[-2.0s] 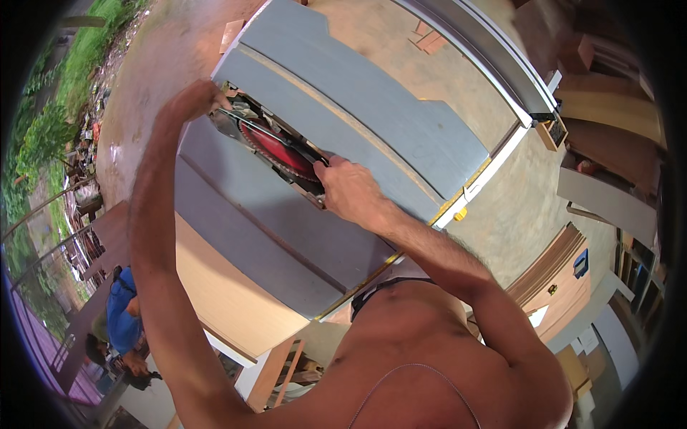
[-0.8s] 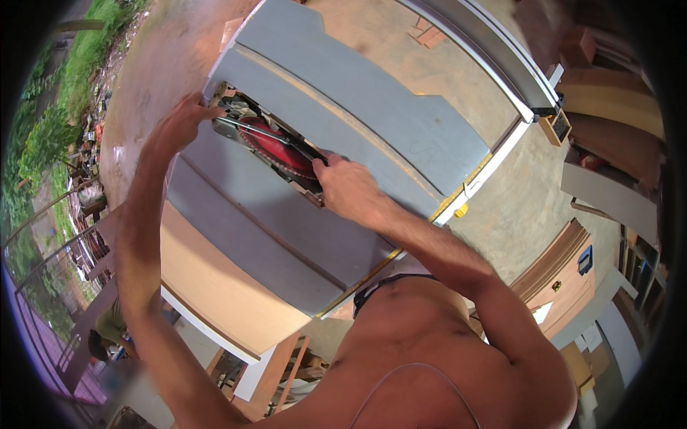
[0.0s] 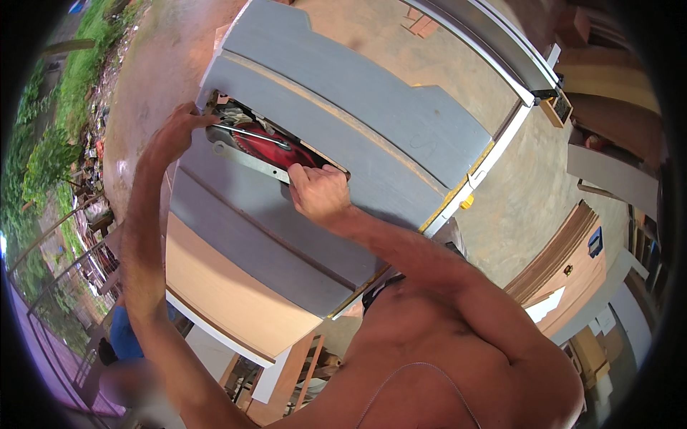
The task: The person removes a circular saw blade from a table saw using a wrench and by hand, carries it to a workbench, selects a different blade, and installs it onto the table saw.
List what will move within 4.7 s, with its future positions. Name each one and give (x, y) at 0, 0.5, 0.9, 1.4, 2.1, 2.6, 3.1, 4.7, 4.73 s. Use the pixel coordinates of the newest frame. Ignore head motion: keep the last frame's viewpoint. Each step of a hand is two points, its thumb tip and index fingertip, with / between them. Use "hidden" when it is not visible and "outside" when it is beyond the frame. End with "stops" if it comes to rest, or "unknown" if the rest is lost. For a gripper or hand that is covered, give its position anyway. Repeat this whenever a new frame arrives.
flat steel blade wrench: (258, 165) (305, 158) (302, 157) (303, 155) stops
left hand: (182, 132)/(214, 120) (189, 128)/(214, 119) (188, 126)/(216, 117) (201, 122)/(220, 114) (208, 115)/(217, 109) (208, 113)/(213, 111) (199, 125)/(206, 119) (189, 134)/(219, 126) (189, 134)/(218, 126)
right hand: (295, 183)/(300, 180) (337, 190)/(332, 166) (334, 188)/(328, 168) (338, 184)/(331, 168) (335, 185)/(329, 168) (336, 181)/(330, 168) (333, 183)/(328, 169) stops

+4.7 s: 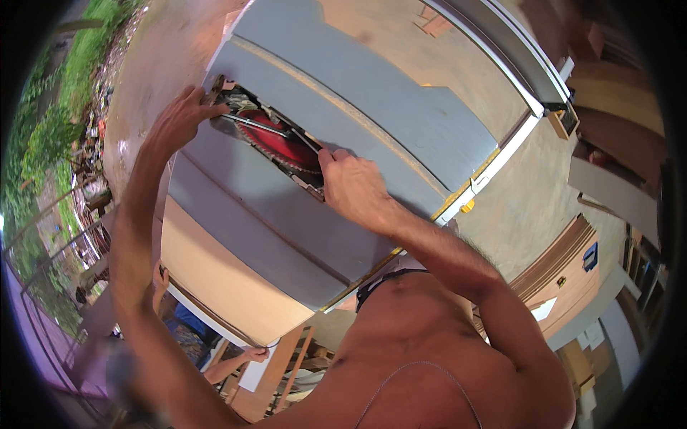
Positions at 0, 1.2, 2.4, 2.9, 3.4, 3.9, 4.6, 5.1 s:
flat steel blade wrench: (307, 140) (309, 151) (295, 152) (294, 153) (292, 153) (282, 142) (247, 111) (245, 112)
slim chrome wrench: (252, 124) (254, 117) (261, 108) (259, 109) (261, 108) (258, 109) (267, 107) (261, 109)
left hand: (193, 116)/(223, 110) (203, 109)/(229, 101) (225, 82)/(213, 66) (226, 82)/(213, 59) (236, 82)/(217, 57) (235, 84)/(215, 57) (235, 82)/(220, 55) (224, 88)/(218, 56)
right hand: (332, 178)/(334, 164) (334, 181)/(326, 157) (311, 177)/(309, 156) (312, 178)/(308, 158) (315, 178)/(304, 159) (294, 145)/(295, 136) (220, 104)/(231, 96) (207, 106)/(231, 96)

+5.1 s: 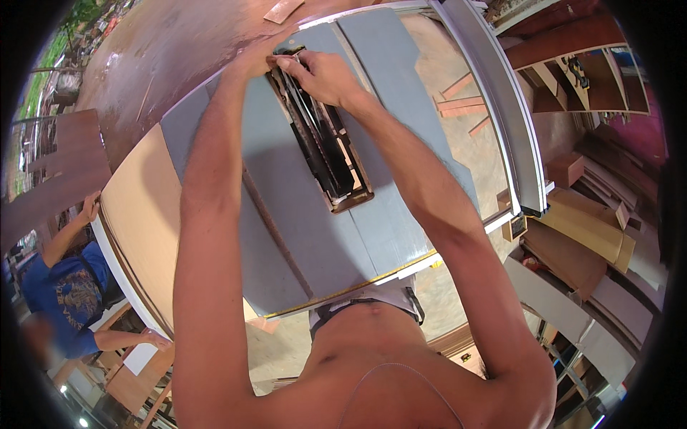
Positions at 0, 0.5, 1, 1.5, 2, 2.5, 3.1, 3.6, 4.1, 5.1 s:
flat steel blade wrench: (305, 93) (304, 107) (307, 112) (310, 116) (314, 121) (318, 128) (311, 124) (304, 120) (299, 116) (306, 119)
slim chrome wrench: (296, 99) (295, 103) hidden hidden hidden (283, 96) (273, 93) (273, 91) (270, 90) (277, 96)
left hand: (276, 58)/(297, 27) (286, 59)/(295, 29) (286, 50)/(292, 23) (293, 41)/(292, 21) (271, 48)/(292, 18) (274, 43)/(275, 35) (271, 41)/(262, 31) (281, 42)/(282, 29) (272, 36)/(281, 28) (276, 37)/(288, 27)
right hand: (281, 64)/(297, 70) (279, 79)/(295, 91) (290, 66)/(287, 86) (289, 67)/(282, 84) (299, 94)/(296, 100) (294, 98)/(293, 97) (288, 85)/(289, 85) (280, 77)/(286, 72) (274, 70)/(274, 74) (288, 74)/(288, 76)

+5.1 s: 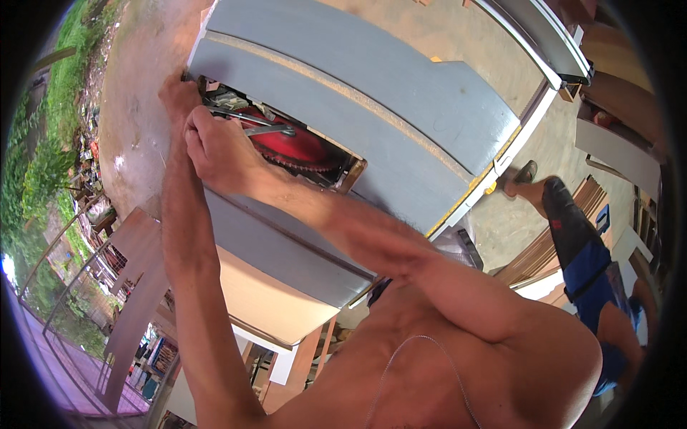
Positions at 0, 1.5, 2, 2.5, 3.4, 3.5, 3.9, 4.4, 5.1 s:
flat steel blade wrench: (255, 132) (262, 150) (301, 153) (331, 156) (324, 185) (324, 185) (323, 186) (327, 182) (296, 160)
slim chrome wrench: (236, 116) (242, 104) (248, 101) stops
right hand: (192, 130)/(197, 128) (237, 145)/(232, 153) (252, 151)/(260, 163) (352, 199)/(350, 195) (342, 184)/(332, 181) (344, 183)/(333, 179) (379, 163)/(366, 164) (354, 187)/(356, 173) (309, 136)/(323, 136)

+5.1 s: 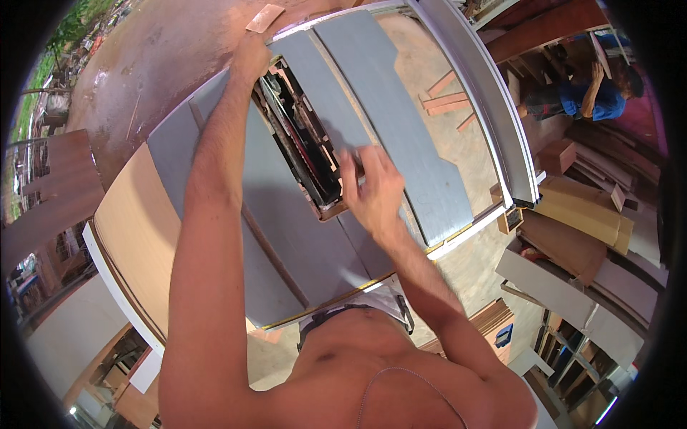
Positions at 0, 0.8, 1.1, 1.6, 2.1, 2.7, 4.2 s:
flat steel blade wrench: (338, 164) (295, 117) (289, 112) (287, 107) (292, 111) (289, 108) (319, 173)
right hand: (345, 156)/(354, 162) (274, 81)/(284, 78) (268, 78)/(276, 76) (266, 81)/(274, 78) (275, 92)/(284, 88) (274, 88)/(285, 85) (332, 210)/(325, 194)

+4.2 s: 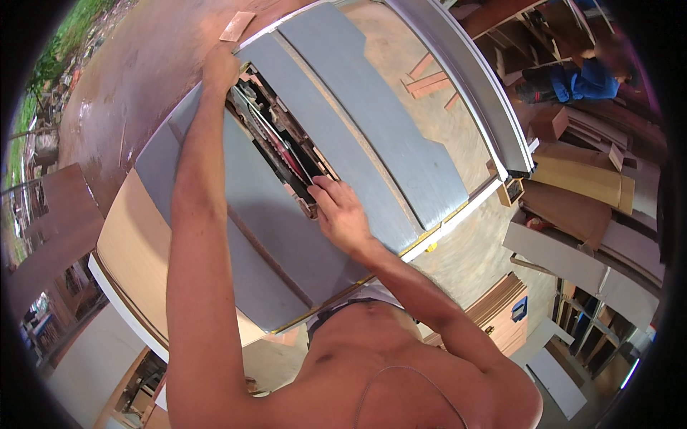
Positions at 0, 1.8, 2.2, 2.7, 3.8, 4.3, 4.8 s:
flat steel blade wrench: (304, 172) (375, 128) stops
slim chrome wrench: (253, 112) (251, 109) (253, 109) (254, 105) (253, 108) (293, 100) (275, 105)
left hand: (231, 56)/(237, 43) (231, 64)/(234, 49) (233, 64)/(238, 48) (231, 62)/(237, 47) (234, 59)/(239, 42) (247, 55)/(246, 49) (242, 49)/(245, 45)
right hand: (322, 207)/(312, 192) (292, 147)/(290, 137) (287, 143)/(287, 135) (283, 140)/(285, 133) (292, 141)/(289, 138) (297, 137)/(286, 127) (302, 137)/(281, 122)

